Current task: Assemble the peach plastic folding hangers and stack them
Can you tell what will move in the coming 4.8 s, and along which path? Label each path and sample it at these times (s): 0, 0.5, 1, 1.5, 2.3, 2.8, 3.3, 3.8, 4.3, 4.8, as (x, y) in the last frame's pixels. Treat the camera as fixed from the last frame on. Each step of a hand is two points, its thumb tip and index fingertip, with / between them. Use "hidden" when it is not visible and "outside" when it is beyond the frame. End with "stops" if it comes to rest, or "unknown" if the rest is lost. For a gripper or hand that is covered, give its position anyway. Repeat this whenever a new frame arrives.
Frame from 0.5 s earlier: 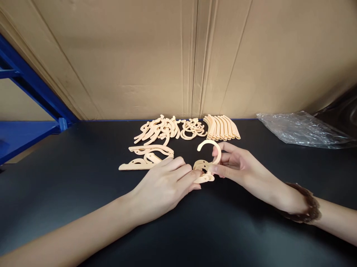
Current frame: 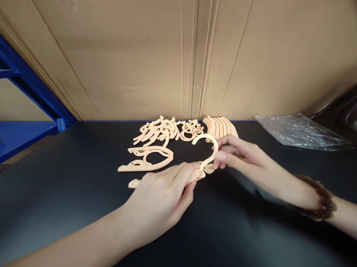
peach folding hanger with hook: (200, 169) (177, 171) (196, 181) (198, 185) (200, 183) (200, 185) (200, 195) (197, 198) (213, 191) (217, 176)
peach curved hanger arm: hidden (233, 149) (226, 196) (225, 198) (222, 205) (221, 203) (223, 205) (228, 181) (213, 164) (215, 160)
left hand: (190, 181)/(201, 175) (185, 150)/(189, 162) (204, 171)/(214, 169) (210, 178)/(219, 179) (210, 184)/(215, 189) (203, 186)/(198, 221) (205, 207)/(188, 222) (201, 204)/(185, 219) (211, 214)/(193, 209) (195, 177)/(191, 174)
right hand: (215, 156)/(213, 155) (236, 152)/(240, 158) (222, 205)/(224, 206) (226, 205)/(226, 202) (223, 211)/(216, 204) (222, 209)/(226, 216) (222, 213)/(224, 214) (223, 192)/(220, 179) (221, 201)/(216, 187) (219, 198)/(220, 185)

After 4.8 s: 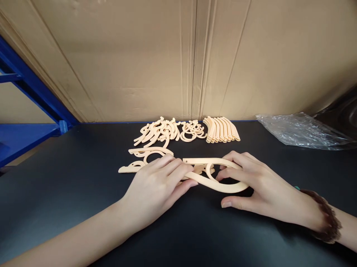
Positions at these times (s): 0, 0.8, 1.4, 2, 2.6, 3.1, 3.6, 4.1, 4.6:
peach folding hanger with hook: (216, 177) (229, 155) (227, 159) (221, 164) (217, 165) (216, 164) (214, 168) stops
peach curved hanger arm: (215, 161) (227, 144) (224, 153) (221, 158) (217, 154) stops
small peach hanger clip: (202, 172) (196, 174) (190, 176) (185, 184) (187, 180) (185, 176) (186, 180) (187, 183) (189, 186)
left hand: (194, 178)/(191, 174) (188, 181)/(191, 180) (169, 169)/(189, 165) (197, 186)/(172, 184) (191, 180)/(185, 181) (188, 176)/(186, 182) (187, 180)/(180, 191) (202, 190)/(182, 192) (199, 192)/(182, 192)
right hand: (219, 199)/(221, 186) (232, 169)/(256, 172) (230, 173)/(246, 175) (228, 169)/(225, 170) (224, 177)/(222, 176) (226, 176)/(217, 171) (225, 183)/(210, 168) (224, 184)/(211, 165) (225, 185)/(208, 165)

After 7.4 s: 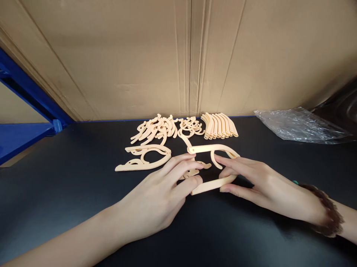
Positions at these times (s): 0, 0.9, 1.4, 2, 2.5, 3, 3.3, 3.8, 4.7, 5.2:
peach folding hanger with hook: (216, 166) (219, 180) (232, 175) (234, 179) (232, 182) (230, 189) (228, 196) (214, 202) (205, 196) (187, 177)
peach curved hanger arm: (214, 148) (220, 161) (237, 148) (239, 147) (232, 149) (231, 165) (233, 175) (229, 190) (221, 203) (193, 196)
small peach hanger clip: (185, 139) (194, 145) (180, 159) (203, 165) (213, 177) (218, 189) (214, 191) (201, 197) (195, 172) (190, 159)
left hand: (181, 185)/(200, 185) (202, 204)/(202, 198) (190, 179)/(194, 180) (192, 197)/(209, 191) (192, 205)/(208, 211) (188, 196)/(213, 195) (187, 192)/(214, 188) (185, 176)/(190, 150) (193, 183)/(196, 176) (180, 163)/(183, 147)
right hand: (224, 186)/(208, 158) (221, 173)/(212, 150) (230, 149)/(228, 138) (231, 148)/(228, 145) (227, 154)/(231, 159) (223, 164)/(215, 166) (222, 173)/(209, 170) (220, 201)/(215, 184) (221, 194)/(226, 194) (219, 179)/(205, 170)

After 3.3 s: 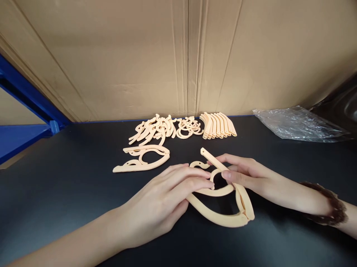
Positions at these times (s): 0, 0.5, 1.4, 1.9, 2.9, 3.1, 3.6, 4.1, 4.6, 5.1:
peach folding hanger with hook: (226, 197) (212, 203) (203, 197) (185, 178) (187, 185) (187, 185) (184, 181) (186, 178) stops
peach curved hanger arm: (231, 176) (227, 190) (219, 204) (191, 196) (193, 197) (194, 196) (203, 195) (200, 189) (200, 191) (200, 192)
small peach hanger clip: (212, 192) (199, 198) (193, 173) (188, 160) hidden hidden hidden hidden hidden hidden
small peach hanger clip: (194, 165) (194, 165) (194, 165) (194, 165) (239, 172) (238, 185) (227, 190) (225, 181) (222, 187) (219, 192)
left hand: (185, 193)/(212, 189) (183, 177)/(187, 151) (191, 184)/(194, 177) (178, 163)/(181, 148) (195, 200)/(197, 199) (194, 198)/(192, 202) (198, 200)/(191, 199) (199, 194)/(194, 193) (198, 196)/(195, 197) (199, 197)/(192, 202)
right hand: (220, 174)/(207, 170) (218, 202)/(213, 184) (219, 195)/(224, 194) (217, 180)/(203, 171) (238, 183)/(251, 191) (230, 188)/(241, 188) (226, 193)/(228, 194) (221, 182)/(226, 188) (220, 192)/(215, 197) (220, 200)/(213, 187)

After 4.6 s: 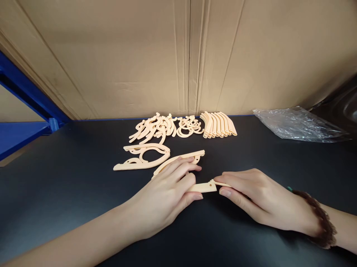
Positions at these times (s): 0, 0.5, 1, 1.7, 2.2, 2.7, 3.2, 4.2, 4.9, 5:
peach folding hanger with hook: (187, 177) (188, 177) (186, 179) (193, 190) (194, 190) (199, 196) (197, 193) (217, 193) (201, 194) (201, 195)
peach curved hanger arm: (201, 188) (201, 190) (201, 193) (203, 205) (206, 207) (219, 220) (210, 215) (226, 185) hidden hidden
small peach hanger clip: (223, 184) (220, 190) (220, 197) (226, 172) (218, 175) (221, 199) (218, 190) (213, 174) hidden hidden
left hand: (199, 194)/(196, 195) (200, 194)/(193, 199) (201, 197)/(191, 202) (191, 186)/(198, 182) (192, 185)/(199, 172) (187, 176)/(198, 162) (173, 181)/(207, 172) (199, 201)/(210, 183) (210, 228)/(205, 165) (210, 228)/(205, 167)
right hand: (220, 190)/(216, 194) (220, 197)/(214, 185) (219, 202)/(217, 195) (237, 194)/(228, 202) (240, 192)/(225, 199) (238, 222)/(242, 221) (240, 204)/(218, 216) (224, 174)/(217, 173) (217, 213)/(194, 176) (217, 208)/(196, 176)

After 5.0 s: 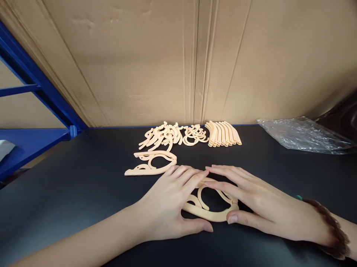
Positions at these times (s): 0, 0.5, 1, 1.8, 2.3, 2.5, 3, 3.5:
peach folding hanger with hook: (208, 202) (198, 178) (158, 161) (158, 161) (158, 161) stops
left hand: (217, 236)/(211, 175) (200, 198)/(200, 155) (158, 171)/(162, 145) (157, 171)/(159, 144) (156, 174)/(158, 142) (144, 175)/(150, 141) (136, 171)/(147, 141) (145, 171)/(152, 139)
right hand: (224, 216)/(203, 183) (238, 175)/(227, 157) (230, 185)/(218, 171) (229, 187)/(218, 175) (228, 187)/(217, 175) (229, 188)/(218, 175) (228, 185)/(217, 174) (228, 185)/(217, 173)

